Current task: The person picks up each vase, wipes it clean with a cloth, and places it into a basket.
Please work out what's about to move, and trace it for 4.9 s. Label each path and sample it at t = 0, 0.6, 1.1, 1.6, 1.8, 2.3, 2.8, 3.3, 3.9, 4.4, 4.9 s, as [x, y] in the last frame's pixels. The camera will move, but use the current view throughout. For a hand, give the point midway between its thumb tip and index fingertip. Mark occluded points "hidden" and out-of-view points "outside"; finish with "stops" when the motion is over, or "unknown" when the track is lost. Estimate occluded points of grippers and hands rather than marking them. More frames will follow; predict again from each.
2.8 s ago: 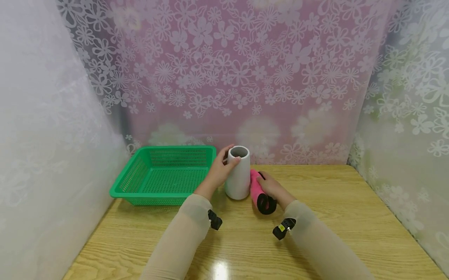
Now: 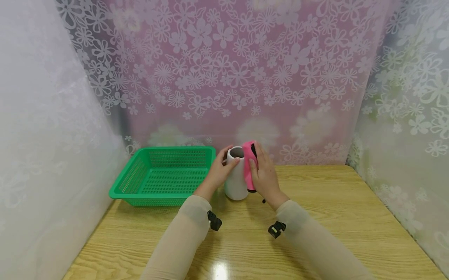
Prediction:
pink cloth with black trim: [250, 166] [252, 174] [252, 184] [254, 192] [254, 194] [255, 195] [257, 195] [260, 193] [264, 189] [265, 185] [265, 182]
right hand: [257, 150] [260, 154] [260, 163] [260, 171] [260, 173] [260, 175] [260, 175] [264, 173] [269, 167] [270, 163] [271, 159]

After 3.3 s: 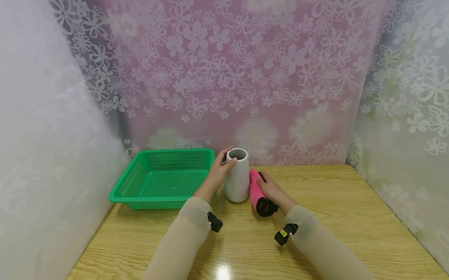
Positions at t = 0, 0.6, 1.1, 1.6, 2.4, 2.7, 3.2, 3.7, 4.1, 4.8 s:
pink cloth with black trim: [260, 194] [264, 190] [265, 186] [264, 183] [266, 176] [264, 171] [258, 165] [254, 165] [250, 167] [251, 174]
right hand: [263, 174] [268, 167] [269, 164] [269, 160] [272, 153] [270, 148] [265, 145] [261, 147] [257, 149] [260, 155]

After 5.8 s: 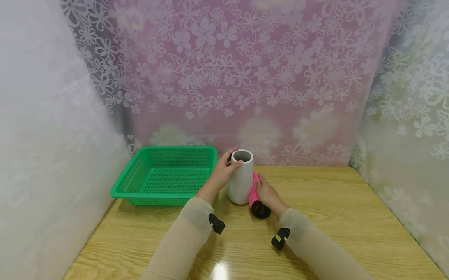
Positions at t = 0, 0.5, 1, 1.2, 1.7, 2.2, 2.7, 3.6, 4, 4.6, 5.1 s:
pink cloth with black trim: [257, 197] [259, 197] [267, 182] [267, 177] [263, 170] [257, 165] [254, 167] [255, 174] [256, 183] [256, 192] [257, 194]
right hand: [262, 175] [263, 176] [269, 160] [270, 155] [268, 146] [263, 145] [263, 148] [264, 155] [263, 162] [263, 172] [263, 175]

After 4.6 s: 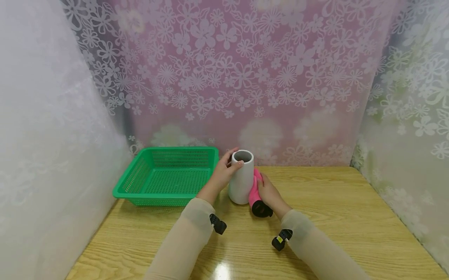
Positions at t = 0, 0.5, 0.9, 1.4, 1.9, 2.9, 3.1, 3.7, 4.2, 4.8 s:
pink cloth with black trim: [257, 194] [258, 197] [262, 196] [267, 189] [268, 178] [260, 164] [257, 165] [256, 169] [257, 183] [258, 191]
right hand: [264, 174] [264, 178] [265, 177] [269, 167] [273, 157] [268, 144] [265, 147] [267, 150] [265, 163] [264, 171]

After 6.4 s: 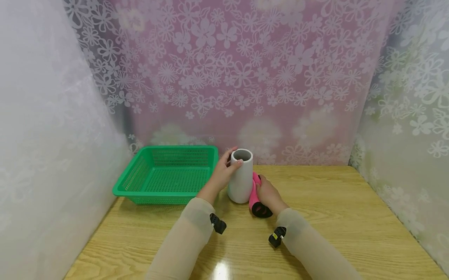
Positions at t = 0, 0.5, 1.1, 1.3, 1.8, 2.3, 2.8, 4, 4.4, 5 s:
pink cloth with black trim: [259, 197] [260, 197] [265, 197] [266, 196] [277, 195] [288, 193] [297, 188] [308, 193] stops

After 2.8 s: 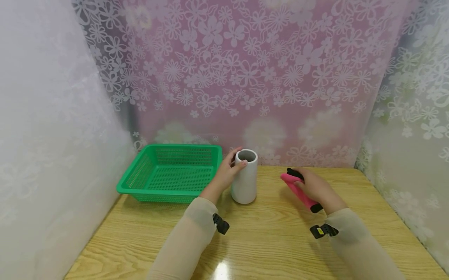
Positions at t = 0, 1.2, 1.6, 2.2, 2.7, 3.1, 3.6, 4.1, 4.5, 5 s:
pink cloth with black trim: [302, 191] [313, 195] [313, 197] [312, 197] [313, 197] [311, 198] [312, 199] [313, 199] stops
right hand: [296, 174] [314, 182] [310, 186] [309, 188] [307, 189] [308, 188] [310, 185] [311, 184] [310, 183] [314, 179]

